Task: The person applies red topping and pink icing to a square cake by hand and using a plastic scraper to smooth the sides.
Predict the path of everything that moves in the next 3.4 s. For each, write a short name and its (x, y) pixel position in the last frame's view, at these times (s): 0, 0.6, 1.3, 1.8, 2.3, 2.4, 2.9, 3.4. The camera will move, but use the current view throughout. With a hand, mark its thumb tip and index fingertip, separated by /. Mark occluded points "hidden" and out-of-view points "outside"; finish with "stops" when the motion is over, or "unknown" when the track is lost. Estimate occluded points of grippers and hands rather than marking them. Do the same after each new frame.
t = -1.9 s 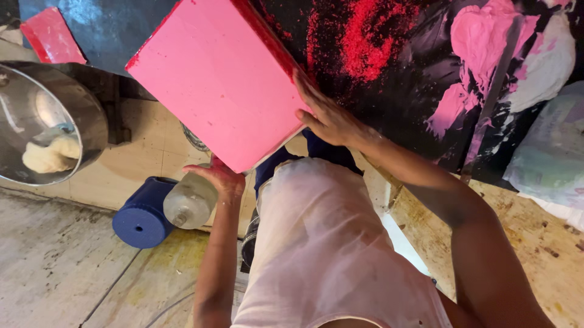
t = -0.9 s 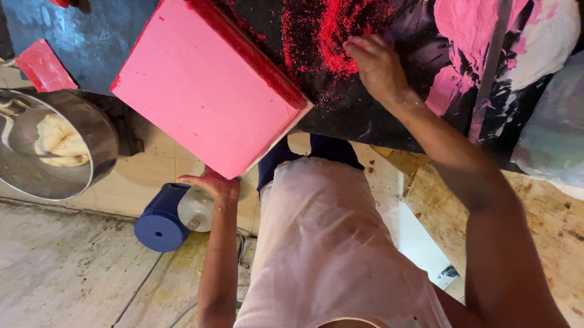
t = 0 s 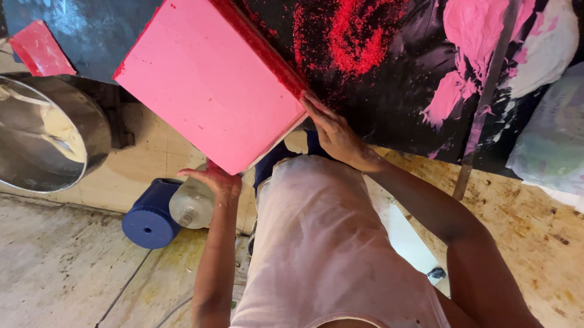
left hand: (180, 175)/(215, 141) (180, 176)/(217, 140) (185, 177)/(222, 144) (183, 178)/(221, 145) (176, 181)/(213, 146) (175, 184)/(213, 148) (206, 176)/(232, 135) (195, 164)/(229, 130)
right hand: (317, 119)/(304, 96) (286, 101)/(289, 66) outside outside (295, 78)/(289, 76) (305, 86)/(301, 84) (370, 3)/outside (377, 39)/(378, 18)

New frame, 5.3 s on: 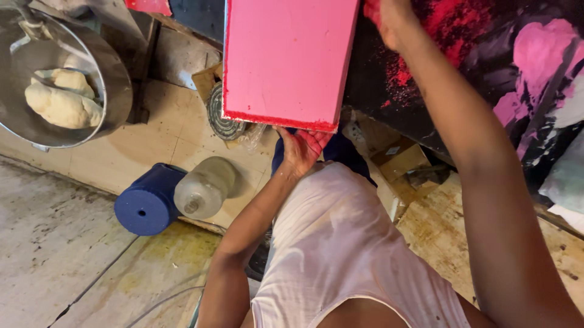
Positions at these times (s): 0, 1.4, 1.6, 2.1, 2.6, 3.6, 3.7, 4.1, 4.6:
pink frosted rectangular cake on a board: (287, 50) (267, 37) (258, 33) (275, 34) (291, 36) (300, 37) (298, 38) (298, 40) (282, 35)
left hand: (272, 122)/(320, 114) (246, 113)/(262, 100) (219, 132)/(238, 107) (197, 130)/(223, 106) (194, 125)/(227, 108) (199, 123)/(233, 105) (200, 122)/(234, 105) (198, 118)/(235, 100) (176, 94)/(200, 92)
right hand: outside (414, 46)/(443, 24) (434, 4)/outside (428, 33)/(428, 16) outside (366, 28)/outside (364, 33)/(373, 4) (359, 54)/(368, 28) (403, 55)/(406, 40)

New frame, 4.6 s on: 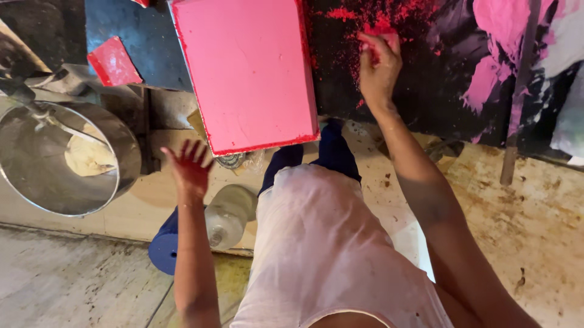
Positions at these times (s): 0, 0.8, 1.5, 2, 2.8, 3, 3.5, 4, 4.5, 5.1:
pink frosted rectangular cake on a board: (246, 68) (246, 68) (246, 68) (246, 68) (246, 68) (250, 61) (241, 86) (232, 78) stops
left hand: (161, 149)/(186, 137) (152, 143)/(134, 132) (417, 188)/(434, 158) (433, 183)/(449, 153) (154, 124)/(179, 115) (173, 114)/(210, 105) (214, 173)/(236, 148) (221, 171)/(245, 140) (222, 169)/(247, 140) (225, 164)/(251, 138)
right hand: (363, 49)/(362, 33) (376, 48)/(376, 27) (375, 40)/(382, 26) (380, 43)/(387, 27) (388, 43)/(392, 30) (389, 41)/(388, 30) (344, 31)/(332, 24) (272, 6)/(268, 11) (273, 26)/(261, 15) (309, 58)/(296, 45)

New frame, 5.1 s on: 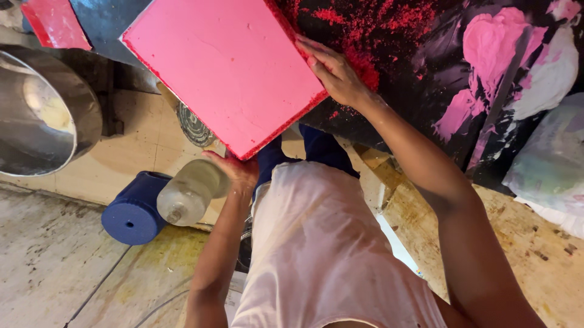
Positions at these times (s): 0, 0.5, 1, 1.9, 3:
right hand: (310, 60)/(298, 42) (326, 91)/(318, 65) (328, 109)/(331, 75) (365, 76)/(370, 50) (346, 87)/(342, 72)

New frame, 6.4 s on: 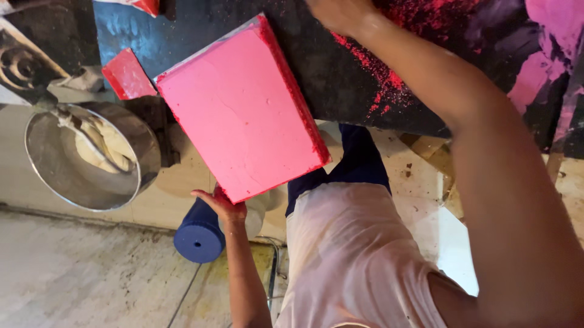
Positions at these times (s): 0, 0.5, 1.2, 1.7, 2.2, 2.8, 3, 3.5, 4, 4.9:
pink frosted rectangular cake on a board: (243, 111) (246, 103) (260, 103) (259, 98) (256, 87) (253, 85) (251, 88) (261, 92) (265, 91) (269, 90)
left hand: (193, 194)/(225, 167) (184, 185)/(221, 160) (244, 186)/(253, 171) (217, 168)/(230, 152) (177, 128)/(193, 113) (227, 155)/(239, 140) (218, 154)/(231, 141) (216, 151)/(228, 140) (216, 151)/(230, 139) (221, 148)/(235, 136)

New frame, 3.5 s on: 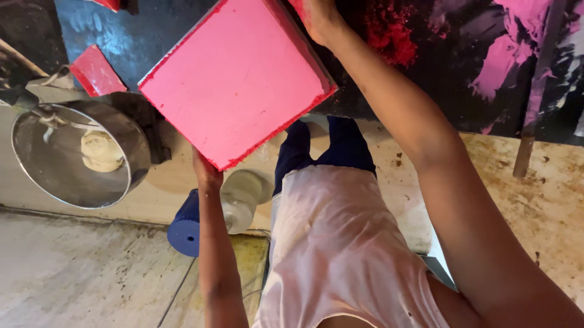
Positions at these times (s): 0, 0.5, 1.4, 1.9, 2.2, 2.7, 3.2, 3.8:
pink frosted rectangular cake on a board: (237, 79) (242, 79) (246, 77) stops
left hand: (193, 141)/(207, 130) (194, 141)/(209, 129) (199, 138)/(214, 126) (200, 138)/(213, 126) (202, 139)/(214, 128) (207, 142)/(218, 133) (205, 141)/(217, 127) (204, 140)/(218, 125)
right hand: outside/(292, 2) outside (327, 69)/(320, 47) (305, 48)/(303, 14) (341, 4)/outside (379, 58)/(384, 27) (361, 43)/(358, 29) (347, 80)/(332, 57)

